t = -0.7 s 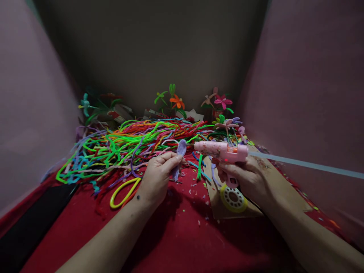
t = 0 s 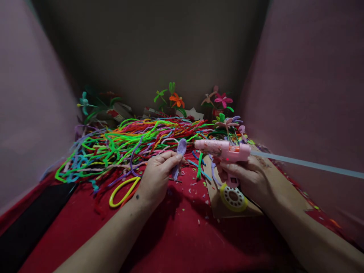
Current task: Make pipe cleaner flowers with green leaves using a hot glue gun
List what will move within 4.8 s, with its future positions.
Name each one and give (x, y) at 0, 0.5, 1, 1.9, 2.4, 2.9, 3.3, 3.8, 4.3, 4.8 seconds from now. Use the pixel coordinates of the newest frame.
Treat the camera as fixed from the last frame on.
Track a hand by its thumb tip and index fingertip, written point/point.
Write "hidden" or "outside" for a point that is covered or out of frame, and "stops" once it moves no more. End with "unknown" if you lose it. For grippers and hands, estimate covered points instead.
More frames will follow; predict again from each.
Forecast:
pink hot glue gun: (229, 151) (228, 152) (228, 154) (226, 156) (226, 156) (225, 158) (223, 160) (223, 159) (229, 154) (248, 150)
right hand: (221, 163)/(209, 156) (220, 166)/(213, 165) (220, 168)/(213, 168) (219, 169)/(224, 179) (221, 170)/(222, 179) (218, 171)/(219, 180) (219, 171)/(203, 156) (217, 171)/(202, 159) (221, 165)/(218, 171) (244, 158)/(235, 146)

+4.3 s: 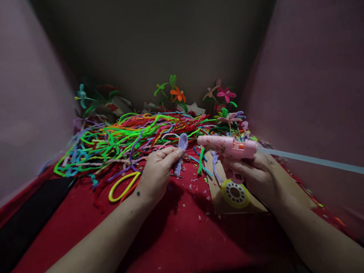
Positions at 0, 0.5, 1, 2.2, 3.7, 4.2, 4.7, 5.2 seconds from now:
pink hot glue gun: (234, 148) (253, 144) (264, 158) (270, 164) stops
lavender pipe cleaner petal: (183, 144) (186, 146) (187, 146) (187, 147) (193, 154) stops
lavender pipe cleaner petal: (215, 159) (215, 159) (215, 159) (223, 143) (203, 152) stops
left hand: (184, 150)/(186, 160) (189, 152)/(189, 162) (191, 153)/(189, 161) (191, 154)/(191, 164) (195, 162)/(195, 166) (196, 163)/(196, 167) stops
right hand: (224, 159)/(220, 166) (247, 154)/(238, 141) (267, 164)/(265, 156) (220, 146)/(223, 149) (202, 158)/(205, 155) (202, 158)/(203, 156) (203, 159)/(198, 162) (203, 160)/(195, 162)

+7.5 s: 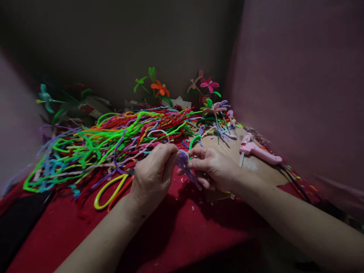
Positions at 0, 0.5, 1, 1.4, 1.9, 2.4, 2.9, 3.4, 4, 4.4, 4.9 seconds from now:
lavender pipe cleaner petal: (181, 160) (183, 160) (187, 155) (188, 155) (188, 156) (183, 157) (184, 159) (184, 160) (184, 161) (184, 159) (184, 155)
lavender pipe cleaner petal: (184, 158) (186, 158) (187, 151) (187, 151) (188, 152) (184, 154) (185, 155) (185, 156) (185, 157) (185, 155) (184, 152)
left hand: (176, 157)/(179, 156) (178, 159)/(180, 153) (179, 163)/(177, 152) (180, 164)/(178, 153) (178, 165)/(182, 158) (177, 155)/(178, 155) (178, 155)/(180, 159) (180, 155)/(180, 159) (181, 157)/(181, 161) (179, 155)/(178, 160) (176, 153)/(176, 158)
right hand: (185, 166)/(184, 162) (185, 166)/(188, 163) (201, 153)/(196, 153) (202, 153)/(197, 154) (200, 154)/(192, 156) (192, 160)/(185, 161) (192, 164)/(188, 168) (191, 166)/(189, 169) (192, 167)/(190, 172) (192, 164)/(191, 157) (196, 149)/(202, 147)

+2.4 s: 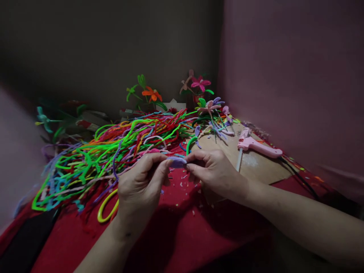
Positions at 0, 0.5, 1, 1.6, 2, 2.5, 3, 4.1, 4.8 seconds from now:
lavender pipe cleaner petal: (177, 163) (178, 165) (178, 166) (179, 167) (179, 165) (177, 162) (174, 161) (181, 145) (175, 155)
lavender pipe cleaner petal: (178, 160) (179, 161) (179, 162) (180, 163) (179, 161) (177, 158) (175, 157) (183, 142) (176, 151)
left hand: (170, 163)/(171, 163) (171, 162)/(173, 166) (173, 162)/(174, 165) (174, 163)/(175, 167) (172, 162)/(172, 167) (169, 161)/(169, 165) (168, 159)/(168, 163) (173, 160)/(174, 163) (183, 161)/(181, 164)
right hand: (187, 165)/(181, 167) (187, 168)/(184, 173) (187, 171)/(185, 175) (188, 171)/(186, 177) (187, 169)/(186, 162) (188, 154)/(195, 151) (184, 160)/(186, 161) (191, 155)/(190, 154) (182, 166)/(188, 161)

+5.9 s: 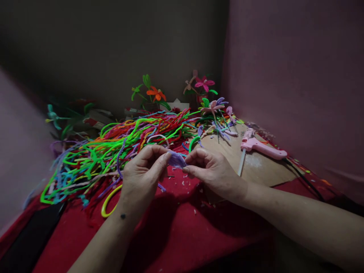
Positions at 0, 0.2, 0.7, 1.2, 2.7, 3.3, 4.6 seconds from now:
lavender pipe cleaner petal: (177, 161) (177, 162) (178, 163) (178, 158) (167, 143) (175, 157) (181, 163)
lavender pipe cleaner petal: (178, 158) (178, 158) (179, 159) (178, 155) (169, 141) (174, 154) (181, 161)
left hand: (171, 155)/(170, 156) (172, 155)/(171, 157) (172, 158)/(172, 160) (168, 156)/(162, 147) (174, 154)/(176, 154) (166, 164)/(167, 168) (176, 166)/(179, 169)
right hand: (184, 168)/(184, 166) (184, 169)/(186, 166) (184, 169)/(186, 168) (192, 162)/(188, 163) (187, 154)/(187, 141) (205, 132)/(203, 132) (225, 123)/(227, 118)

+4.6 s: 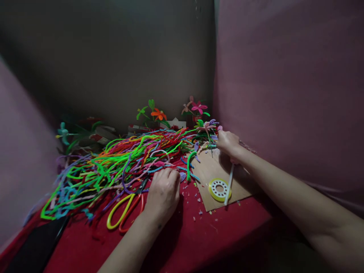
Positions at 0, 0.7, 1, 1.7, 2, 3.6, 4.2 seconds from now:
pink hot glue gun: (243, 147) (243, 147) (243, 147) (243, 147) (243, 147) hidden (204, 145)
lavender pipe cleaner petal: (220, 129) (184, 168) (190, 173) (195, 177) (195, 174) (186, 168) (167, 160)
left hand: (178, 178)/(180, 181) (192, 178)/(195, 179) (193, 188)/(194, 194) (197, 181)/(192, 191) (195, 182)/(189, 191) (191, 176)/(191, 183) (174, 166)/(174, 169)
right hand: (218, 141)/(219, 137) (189, 184)/(187, 173) (189, 180)/(187, 169) (196, 166)/(198, 177) (199, 159)/(199, 174) unknown

